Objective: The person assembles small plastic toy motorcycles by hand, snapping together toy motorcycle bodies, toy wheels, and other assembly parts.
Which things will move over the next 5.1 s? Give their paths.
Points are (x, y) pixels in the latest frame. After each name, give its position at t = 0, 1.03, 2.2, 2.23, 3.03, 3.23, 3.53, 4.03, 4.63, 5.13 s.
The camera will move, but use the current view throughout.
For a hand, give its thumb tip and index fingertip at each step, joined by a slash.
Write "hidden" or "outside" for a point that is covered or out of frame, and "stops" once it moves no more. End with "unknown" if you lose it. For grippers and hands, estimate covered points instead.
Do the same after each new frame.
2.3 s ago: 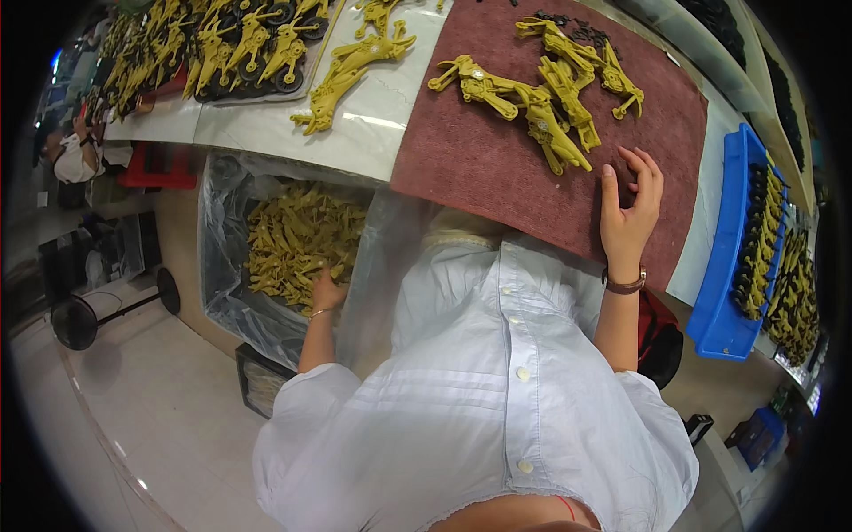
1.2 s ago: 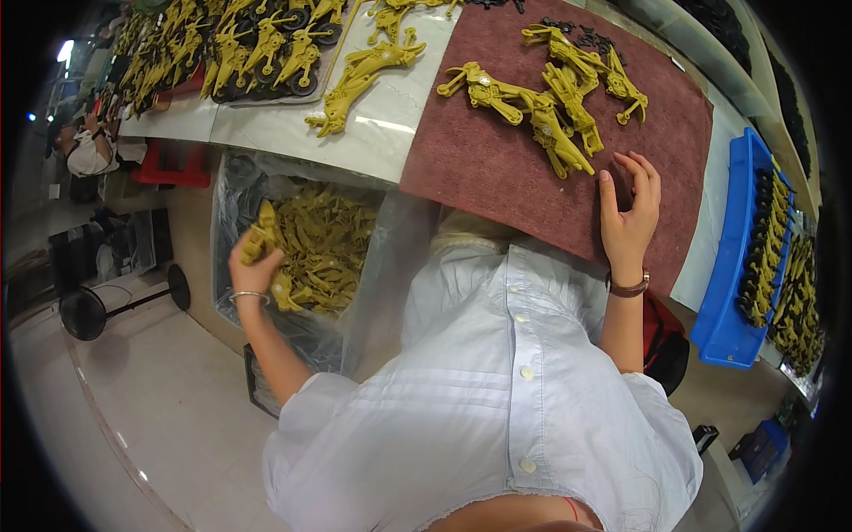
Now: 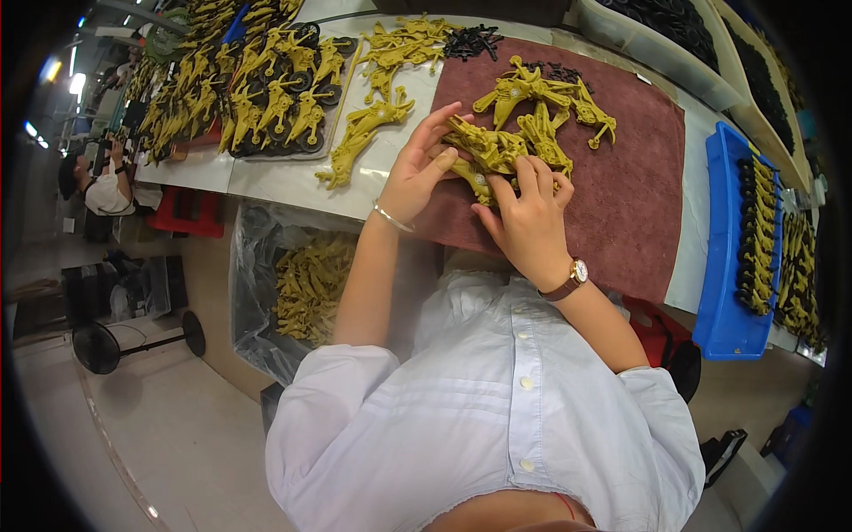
bunch of yellow motorcycle bodies: (485, 153) (464, 161) stops
cluster of yellow plastic parts: (359, 133) (332, 191) hidden hidden hidden hidden hidden hidden hidden hidden
pile of small yellow parts: (405, 44) (405, 44) (408, 44) (409, 44) (414, 34) (418, 34) (421, 32) (407, 29) (404, 27) (424, 28)
left hand: (456, 153)/(454, 105) (339, 191)/(323, 183) (411, 75)/(385, 54) (413, 77)/(384, 57) (397, 73)/(413, 53) (423, 33)/(398, 20) (442, 30)/(409, 25) (452, 53)/(450, 38) (455, 48)/(456, 29) (429, 36)/(436, 16)
right hand: (482, 213)/(492, 181) (486, 216)/(492, 191) (553, 223)/(563, 198) (558, 223)/(568, 198) (573, 234)/(583, 212) (572, 235)/(582, 211) (587, 235)/(598, 213) unknown

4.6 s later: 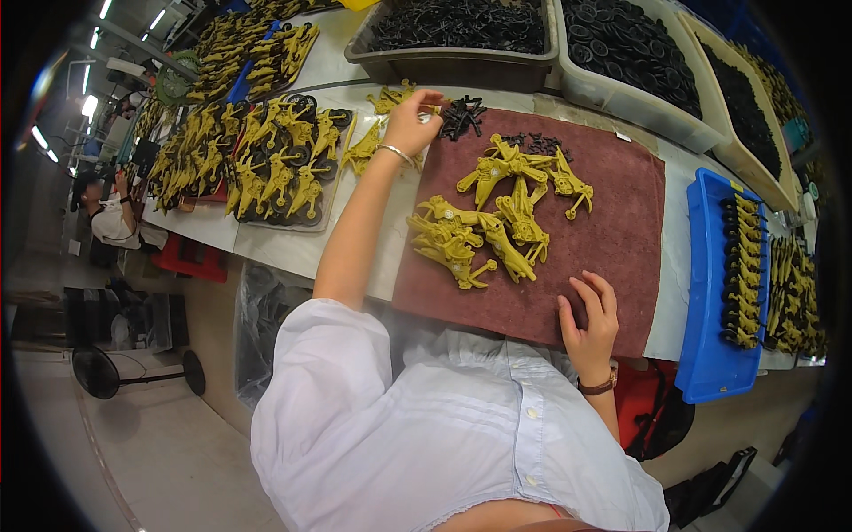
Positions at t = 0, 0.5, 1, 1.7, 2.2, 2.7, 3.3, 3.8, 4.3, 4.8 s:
pile of small yellow parts: (395, 101) (414, 101) (415, 101) (414, 102) (414, 102) (428, 99) (417, 97) (417, 97) (436, 94) (408, 105)
small yellow plastic part: (406, 154) (406, 154) (406, 154) (406, 154) (406, 154) (406, 154) (394, 140) (385, 140) hidden hidden
left hand: (443, 121)/(444, 101) (420, 108)/(426, 87) (418, 120)/(433, 107) (383, 144)/(370, 126) (379, 167)/(369, 133) (404, 101)/(438, 87) (408, 161)/(391, 133) (384, 155)/(373, 142) (430, 96)/(434, 81) (426, 107)/(414, 93)

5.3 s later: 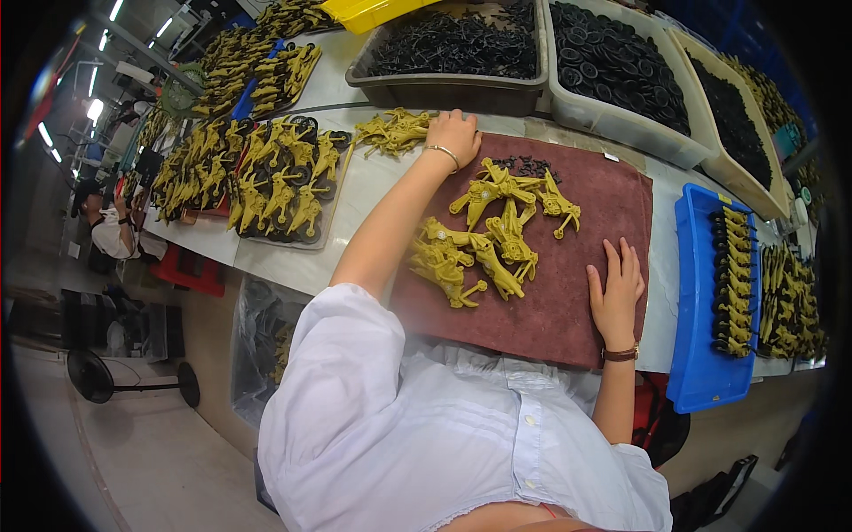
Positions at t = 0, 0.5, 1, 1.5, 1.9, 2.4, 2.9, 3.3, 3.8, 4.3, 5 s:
yellow toy motorcycle body: (497, 269) (497, 269) (497, 269) (497, 269) (496, 265) (552, 279) (596, 283) (585, 293) (599, 303) (612, 273) (611, 176)
small yellow plastic part: hidden hidden hidden hidden hidden hidden hidden hidden (675, 251) (682, 247) (666, 236)
left hand: (476, 135)/(470, 126) (468, 124)/(472, 120) (445, 146)/(462, 138) (451, 139)/(456, 118) (466, 256)/(471, 235) (524, 285)/(517, 237) (574, 304)/(582, 290) (575, 314)/(578, 308) (592, 309)/(598, 303) (582, 270)/(612, 268) (579, 208)/(583, 187)

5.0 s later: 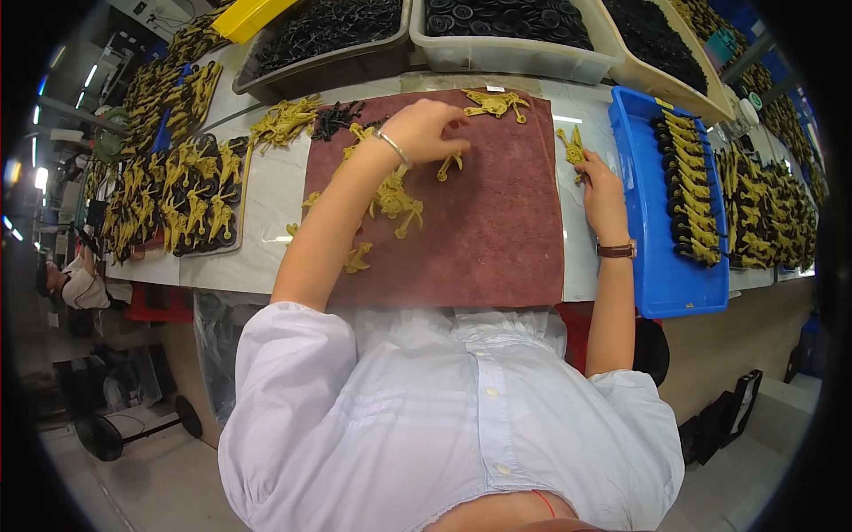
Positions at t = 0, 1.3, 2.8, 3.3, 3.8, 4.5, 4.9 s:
yellow toy motorcycle body: (450, 154) (493, 179) (503, 148) stops
yellow toy motorcycle body: (398, 202) (398, 202) (398, 202) (390, 202) (406, 204) (495, 206) (479, 199)
left hand: (461, 144)/(465, 122) (488, 202)/(491, 193) (433, 186)/(448, 166) (388, 237)/(388, 216) (410, 244)/(408, 226) (486, 220)/(490, 211) (400, 222)/(403, 203)
right hand: (588, 179)/(579, 166) (512, 203)/(513, 188) (530, 176)/(532, 153) (421, 228)/(414, 218) (424, 230)/(420, 215) (562, 149)/(563, 136) (500, 217)/(506, 196)

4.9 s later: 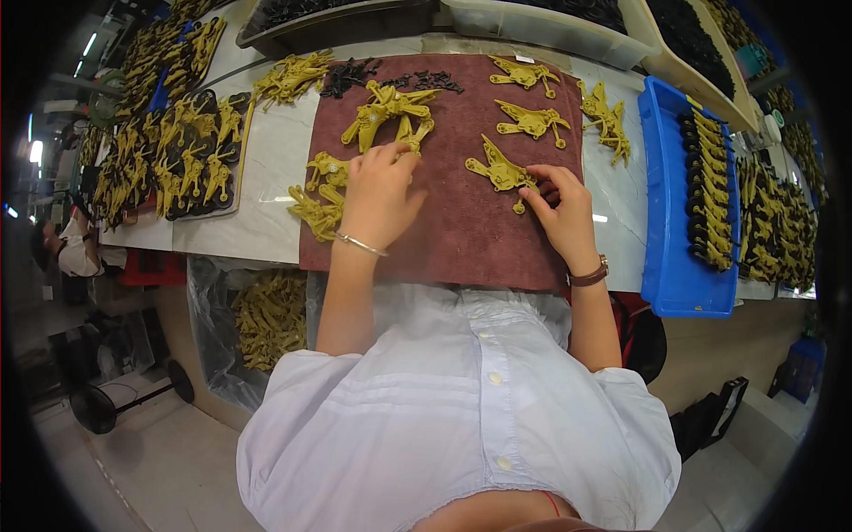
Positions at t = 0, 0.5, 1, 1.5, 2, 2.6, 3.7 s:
yellow toy motorcycle body: (503, 173) (530, 172) stops
yellow toy motorcycle body: (406, 140) (431, 156) (455, 229) (529, 243) (521, 239) (507, 239) (507, 239)
yellow toy motorcycle body: (367, 124) (367, 124) (367, 124) (367, 124) (397, 134) (483, 210) (438, 224)
small yellow plastic part: hidden hidden (525, 171) (598, 104) (599, 106) (599, 106) hidden
left hand: (417, 190)/(422, 169) (428, 182)/(431, 169) (470, 250)/(468, 242) (533, 263)/(554, 239) (395, 151)/(400, 120) (475, 239)/(481, 212) (408, 234)/(408, 215)
right hand: (524, 193)/(532, 172) (553, 177)/(557, 159) (540, 189)/(545, 179) (597, 126)/(594, 112) (519, 255)/(519, 219) (498, 211)/(494, 196) (597, 108)/(598, 96)

